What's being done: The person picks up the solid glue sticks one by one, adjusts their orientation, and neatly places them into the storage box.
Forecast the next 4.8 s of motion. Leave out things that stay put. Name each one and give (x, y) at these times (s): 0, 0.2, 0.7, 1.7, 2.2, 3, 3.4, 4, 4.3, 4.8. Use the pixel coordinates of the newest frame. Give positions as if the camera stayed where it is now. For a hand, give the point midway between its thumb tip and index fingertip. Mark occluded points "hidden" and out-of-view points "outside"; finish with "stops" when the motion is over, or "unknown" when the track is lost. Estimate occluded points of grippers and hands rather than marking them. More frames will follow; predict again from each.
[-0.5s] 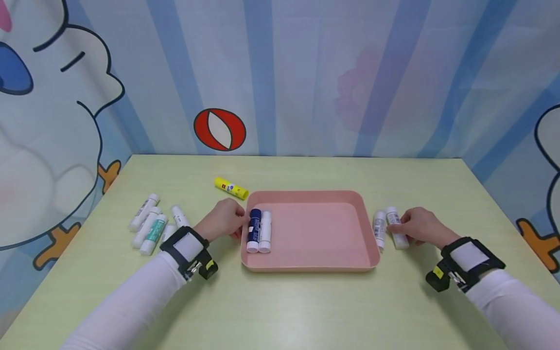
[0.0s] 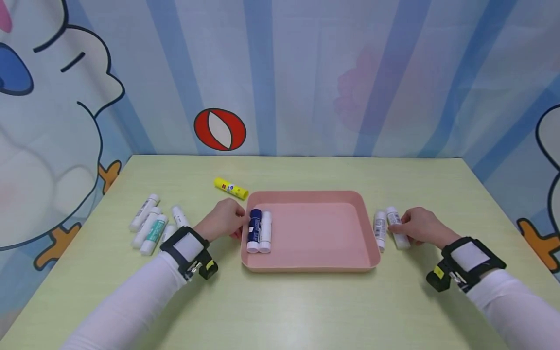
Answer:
white glue stick with printed label: (397, 227) (399, 228) (402, 227) (369, 212) (337, 211) (305, 221) (305, 223) (299, 204) (303, 205) (303, 207)
left hand: (252, 217) (252, 217) (252, 217) (252, 218) (252, 218) (291, 212) (292, 221) (285, 207) (289, 208) (286, 211)
right hand: (387, 226) (389, 226) (392, 225) (359, 210) (328, 210) (304, 223) (304, 225) (318, 189) (309, 198) (309, 197)

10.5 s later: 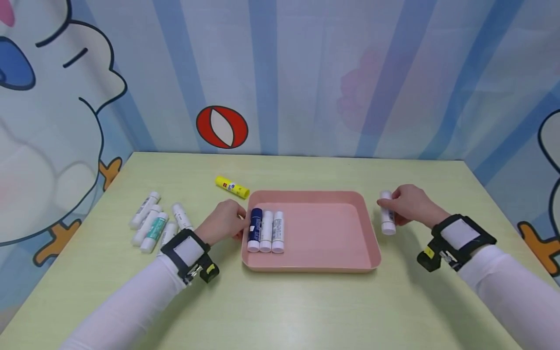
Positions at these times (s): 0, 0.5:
white glue stick with barcode label: (387, 213) (364, 208)
right hand: (376, 202) (355, 196)

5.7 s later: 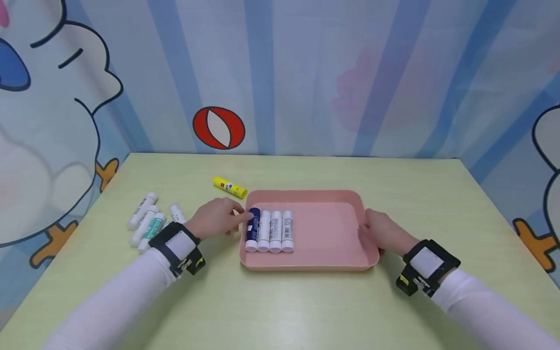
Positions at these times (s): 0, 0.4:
left hand: (250, 214) (229, 179)

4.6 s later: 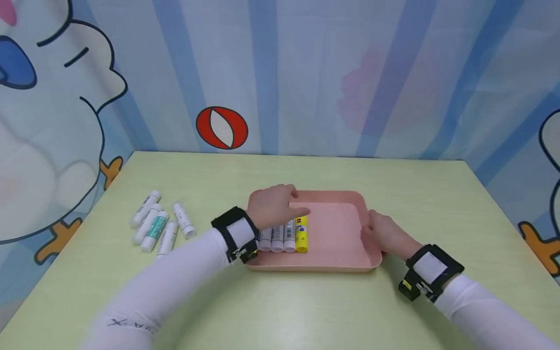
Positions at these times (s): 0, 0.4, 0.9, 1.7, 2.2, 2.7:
left hand: (300, 204) (259, 210) (188, 200) (193, 211) (200, 212) (199, 211)

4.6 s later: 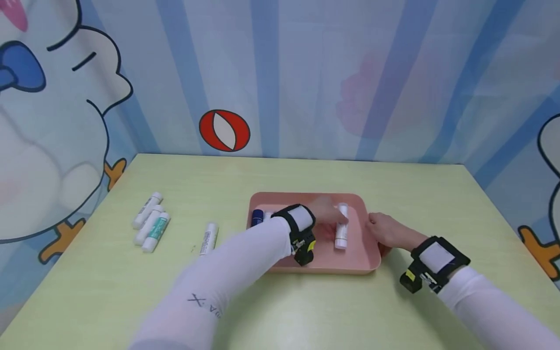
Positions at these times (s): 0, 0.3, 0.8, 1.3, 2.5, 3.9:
white glue stick with small print: (341, 226) (356, 231) stops
long white glue stick: (208, 240) (220, 244) (240, 242) (240, 242) (240, 242) (224, 240)
left hand: (338, 217) (349, 220) (348, 220) (336, 197) (237, 217) (239, 230)

